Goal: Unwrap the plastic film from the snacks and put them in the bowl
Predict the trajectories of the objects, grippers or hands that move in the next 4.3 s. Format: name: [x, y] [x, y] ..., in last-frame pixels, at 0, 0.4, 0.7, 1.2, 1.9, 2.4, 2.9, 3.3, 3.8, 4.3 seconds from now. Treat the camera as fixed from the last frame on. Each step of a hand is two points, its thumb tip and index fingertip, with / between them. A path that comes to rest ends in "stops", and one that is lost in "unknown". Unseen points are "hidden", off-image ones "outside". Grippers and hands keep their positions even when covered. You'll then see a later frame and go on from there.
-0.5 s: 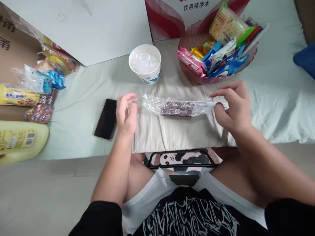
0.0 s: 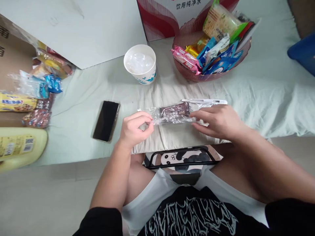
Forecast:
brown cocoa snack packet: [175, 112] [174, 116] [175, 114] [175, 115] [175, 122] [181, 107] [192, 56] [202, 16] [195, 35] [206, 32]
clear plastic film: [172, 113] [173, 122] [178, 119] [173, 123] [172, 129] [172, 122] [177, 126] [167, 110] [161, 108] [158, 125]
right hand: [194, 120]/[191, 119] [200, 126]/[199, 129] [201, 121]/[194, 110] [190, 117]/[188, 119] [178, 128]/[171, 114] [180, 113]/[176, 105] unknown

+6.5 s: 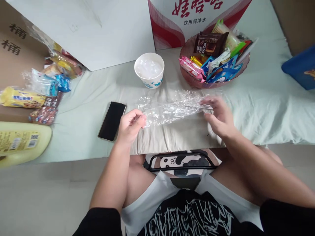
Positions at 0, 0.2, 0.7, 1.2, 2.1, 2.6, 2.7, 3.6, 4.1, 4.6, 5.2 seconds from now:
clear plastic film: [173, 109] [172, 112] [173, 118] [175, 119] [175, 119] [173, 137] [174, 138] [178, 124] [179, 118] [181, 123] [178, 133]
left hand: [147, 115]/[142, 123] [147, 111]/[140, 119] [142, 109]/[132, 111] [146, 106]/[143, 109] [147, 101]/[143, 107] [166, 118]/[160, 122] [167, 119]/[160, 124] [149, 98]/[148, 96] [172, 107]/[169, 107] [177, 117]/[175, 112] [174, 124]/[177, 125]
right hand: [204, 110]/[203, 107] [206, 106]/[205, 109] [204, 110]/[205, 114] [205, 108]/[205, 103] [204, 107]/[204, 105] [179, 142]/[169, 115] [177, 140]/[167, 115] [186, 125]/[196, 123] [184, 116]/[192, 119] [190, 118]/[181, 121] [182, 125]/[186, 122]

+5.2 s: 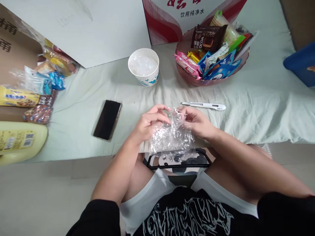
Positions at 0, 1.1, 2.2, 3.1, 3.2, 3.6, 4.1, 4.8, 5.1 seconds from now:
clear plastic film: [172, 133] [181, 127] [178, 122] [175, 119] [175, 119] [177, 120] [174, 113] [173, 113] [182, 122]
left hand: [168, 124]/[171, 125] [164, 114]/[167, 111] [164, 117]/[164, 113] [168, 118]/[168, 112] [166, 116]/[166, 110] [160, 114]/[161, 113] [162, 118]/[156, 103] [172, 118]/[171, 117] [174, 120]/[172, 112]
right hand: [176, 125]/[181, 121] [182, 114]/[183, 113] [185, 112]/[185, 102] [182, 113]/[185, 114] [182, 113]/[186, 112] [191, 109]/[190, 114] [186, 115]/[187, 104] [180, 125]/[177, 104] [178, 123]/[180, 121]

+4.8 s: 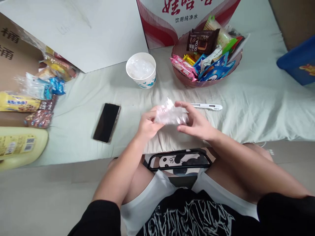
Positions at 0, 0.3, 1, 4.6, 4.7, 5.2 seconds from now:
clear plastic film: [171, 114] [179, 123] [178, 113] hidden hidden hidden
light blue snack packet: [39, 88] [39, 88] [39, 88] [108, 132] [134, 131] [176, 106]
clear plastic film: [34, 87] [34, 87] [34, 87] [106, 130] [132, 128] [176, 102]
left hand: [170, 119]/[169, 118] [172, 121]/[170, 113] [174, 123]/[171, 120] [148, 130]/[150, 107] [159, 124]/[161, 109] [175, 118]/[170, 100]
right hand: [178, 126]/[175, 105] [176, 124]/[178, 122] [173, 121]/[180, 106] unknown

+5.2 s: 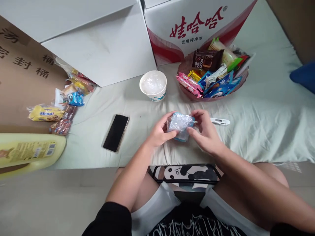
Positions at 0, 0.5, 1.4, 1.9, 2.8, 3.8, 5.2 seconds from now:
light blue snack packet: [181, 126] [157, 115] [172, 125] [171, 123] [179, 124] [179, 127] [222, 61]
clear plastic film: [181, 123] [159, 113] [173, 124] [172, 122] [177, 124] [176, 141] [174, 140]
white utility knife: [219, 121] [202, 117] [189, 126] [226, 120] hidden [221, 122] [221, 122]
left hand: [180, 133]/[176, 113] [156, 119]/[150, 110] [171, 129]/[160, 107] [164, 122]/[161, 122] [152, 122]/[153, 117] [155, 132]/[149, 126] [158, 121]/[158, 123]
right hand: [188, 127]/[190, 117] [200, 119]/[199, 118] [195, 128]/[188, 125] [200, 126]/[195, 119] [213, 119]/[206, 117] [201, 135]/[198, 132] [211, 67]/[214, 67]

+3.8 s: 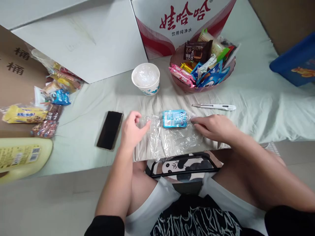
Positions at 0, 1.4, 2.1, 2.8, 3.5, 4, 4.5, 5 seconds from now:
light blue snack packet: [175, 119] [212, 46] [184, 62] stops
clear plastic film: [172, 133] [171, 131] [156, 138] [161, 122] [161, 127] [173, 130] [173, 134] [169, 134]
left hand: [151, 125]/[144, 120] [154, 114]/[154, 116] [162, 131]/[166, 134] [135, 116]/[123, 113] [154, 147]/[150, 153] [148, 160]/[141, 162] [151, 163]/[144, 166] [150, 156]/[139, 158]
right hand: [196, 124]/[193, 123] [202, 53]/[205, 55] [174, 124]/[167, 110] [196, 120]/[191, 122] [184, 138]/[184, 137] [196, 120]/[195, 121] [182, 112]/[191, 114] [186, 147]/[183, 142]

